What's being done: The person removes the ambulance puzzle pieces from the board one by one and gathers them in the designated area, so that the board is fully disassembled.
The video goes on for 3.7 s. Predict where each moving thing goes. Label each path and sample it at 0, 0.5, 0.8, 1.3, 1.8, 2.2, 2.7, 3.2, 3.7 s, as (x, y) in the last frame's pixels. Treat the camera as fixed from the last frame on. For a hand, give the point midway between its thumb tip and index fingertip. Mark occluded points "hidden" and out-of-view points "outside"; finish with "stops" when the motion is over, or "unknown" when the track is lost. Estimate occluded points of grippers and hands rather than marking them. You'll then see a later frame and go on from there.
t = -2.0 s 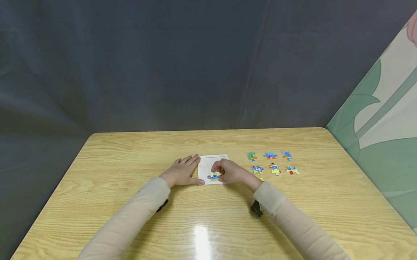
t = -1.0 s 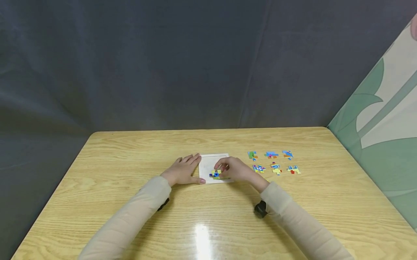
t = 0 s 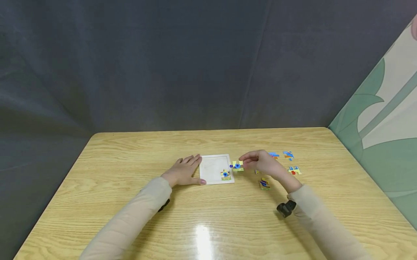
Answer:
yellow puzzle edge piece with blue wheel: hidden (253, 168) (263, 171) (275, 176) (281, 181) (284, 184) stops

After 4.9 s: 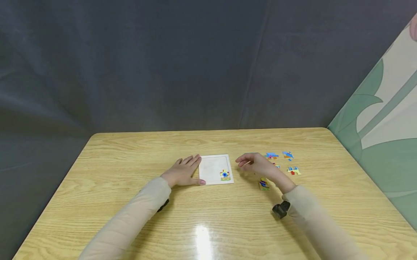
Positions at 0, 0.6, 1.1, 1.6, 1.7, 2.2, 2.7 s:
right hand: (244, 166) (232, 171) (230, 175) (229, 177) (229, 177) (230, 172) (231, 171)

